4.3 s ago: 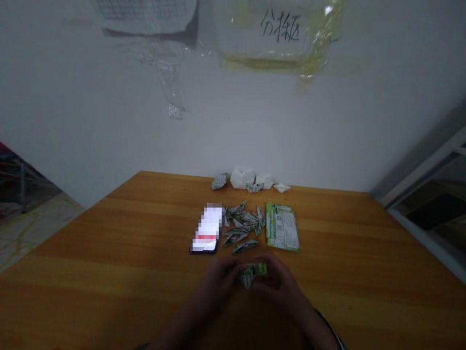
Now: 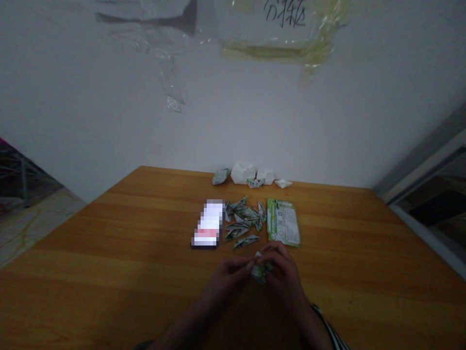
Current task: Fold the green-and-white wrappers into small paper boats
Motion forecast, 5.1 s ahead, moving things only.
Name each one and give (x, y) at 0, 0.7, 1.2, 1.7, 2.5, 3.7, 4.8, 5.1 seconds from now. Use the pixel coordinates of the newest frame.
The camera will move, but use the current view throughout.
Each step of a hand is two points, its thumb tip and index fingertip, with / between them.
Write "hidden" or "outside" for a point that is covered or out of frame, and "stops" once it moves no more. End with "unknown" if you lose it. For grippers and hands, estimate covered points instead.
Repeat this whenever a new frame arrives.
green-and-white wrapper paper boat: (261, 269) (256, 265) (252, 264) (255, 267) (252, 270) (252, 263) (255, 272) (257, 265)
left hand: (256, 268)/(263, 265) (258, 267)/(260, 258) (254, 267)/(261, 267) (252, 258)/(252, 254) (257, 262)/(251, 261) (247, 268)/(250, 251) (247, 272)/(255, 263) (254, 273)/(263, 263)
right hand: (267, 268)/(259, 265) (266, 266)/(258, 251) (257, 264)/(253, 254) (260, 265)/(253, 253) (260, 268)/(250, 255) (259, 266)/(258, 266) (260, 276)/(251, 263) (263, 266)/(255, 268)

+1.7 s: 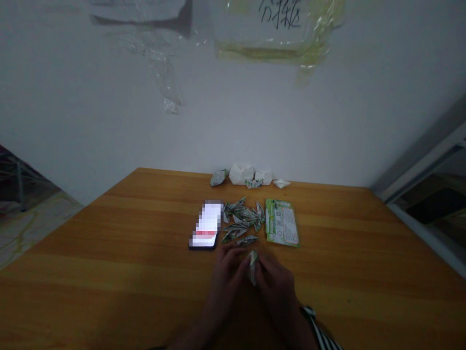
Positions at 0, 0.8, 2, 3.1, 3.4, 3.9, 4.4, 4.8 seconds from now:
green-and-white wrapper paper boat: (253, 267) (250, 271) (250, 264) (253, 273) (255, 265) (251, 270) (250, 263) (252, 284)
left hand: (250, 259)/(250, 254) (255, 262)/(250, 262) (245, 269)/(248, 252) (245, 273)/(253, 264) (253, 274)/(261, 264) (245, 263)/(246, 270) (248, 258)/(240, 267) (255, 268)/(252, 258)
right hand: (258, 266)/(251, 254) (258, 269)/(248, 256) (257, 266)/(256, 267) (258, 276)/(249, 264) (261, 267)/(253, 269) (250, 273)/(249, 282) (257, 262)/(258, 248) (258, 265)/(255, 258)

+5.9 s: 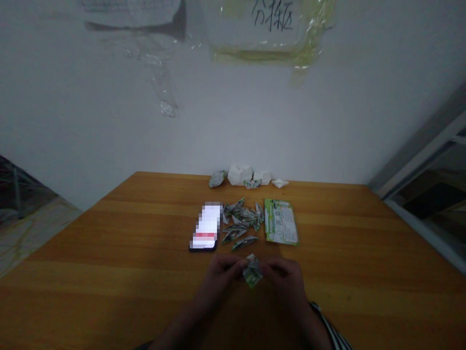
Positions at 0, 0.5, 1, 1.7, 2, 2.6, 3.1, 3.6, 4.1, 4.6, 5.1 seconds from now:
green-and-white wrapper paper boat: (252, 271) (252, 269) (251, 275) (253, 261) (252, 258) (252, 266) (253, 268) (254, 260) (254, 269) (253, 257) (249, 266)
left hand: (249, 262)/(252, 271) (249, 257)/(247, 243) (251, 262)/(254, 270) (250, 265)/(249, 254) (247, 266)/(248, 251) (238, 269)/(248, 265) (247, 273)/(252, 280) (251, 264)/(259, 261) (256, 273)/(262, 266) (247, 263)/(253, 258) (248, 266)/(250, 264)
right hand: (260, 265)/(259, 270) (259, 262)/(260, 258) (251, 270)/(251, 254) (257, 266)/(256, 257) (258, 266)/(255, 258) (256, 268)/(252, 270) (260, 265)/(251, 273) (256, 263)/(255, 255) (256, 265)/(252, 256) (261, 265)/(255, 265) (255, 264)/(257, 263)

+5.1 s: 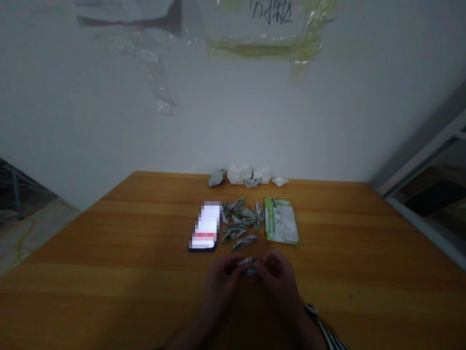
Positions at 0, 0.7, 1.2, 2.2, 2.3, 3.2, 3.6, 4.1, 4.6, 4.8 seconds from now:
left hand: (248, 265)/(250, 264) (254, 273)/(258, 265) (256, 266)/(259, 266) (246, 254)/(248, 257) (246, 254)/(249, 260) (254, 275)/(254, 272) (246, 272)/(253, 270) (243, 271)/(250, 272) (243, 273)/(252, 271) (246, 271)/(254, 266)
right hand: (255, 264)/(257, 262) (253, 264)/(247, 262) (256, 260)/(251, 260) (267, 253)/(261, 257) (271, 253)/(263, 255) (269, 265)/(267, 268) (257, 280)/(258, 270) (263, 271)/(256, 267) (266, 268)/(258, 269) (266, 268)/(259, 268)

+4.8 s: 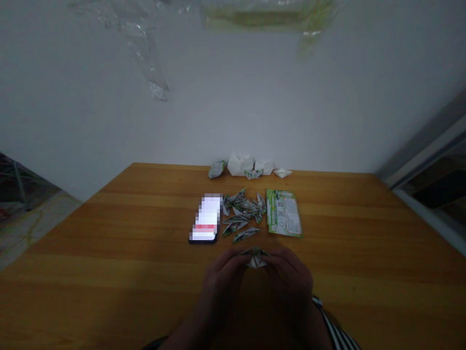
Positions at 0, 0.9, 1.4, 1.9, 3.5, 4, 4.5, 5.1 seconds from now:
green-and-white wrapper paper boat: (256, 259) (251, 260) (256, 256) (260, 258) (227, 240) hidden hidden hidden
green-and-white printed wrapper: (283, 213) (283, 213) (283, 213) (283, 213) (276, 227) (246, 260) (246, 248) (256, 255)
left hand: (247, 265)/(255, 259) (253, 263)/(247, 252) (249, 254)/(245, 253) (254, 258)/(254, 264) (241, 244)/(249, 233) (242, 244)/(246, 244) unknown
right hand: (268, 262)/(260, 261) (263, 261)/(265, 259) (264, 257)/(264, 247) (265, 258)/(262, 247) (281, 248)/(271, 244) (268, 258)/(260, 248) (271, 258)/(267, 262) (270, 249)/(279, 237)

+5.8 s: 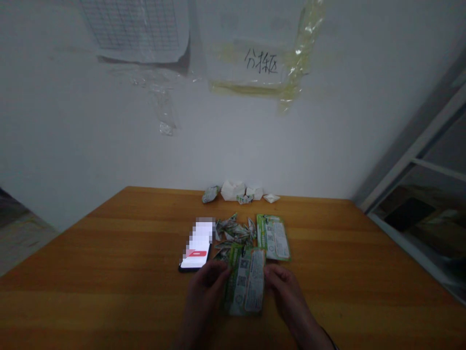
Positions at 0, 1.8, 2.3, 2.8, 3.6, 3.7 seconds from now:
green-and-white printed wrapper: (245, 280) (248, 266) (248, 271) stops
green-and-white printed wrapper: (248, 283) (280, 257) stops
left hand: (232, 270)/(227, 272) (237, 274)/(240, 264) (238, 272)/(239, 272) (236, 272)/(239, 276) (235, 271)/(241, 272) (235, 272)/(240, 272)
right hand: (265, 270)/(260, 276) (267, 269)/(268, 285) (261, 274)/(265, 290) (260, 275)/(266, 292) (258, 277)/(258, 287) (258, 278)/(259, 287)

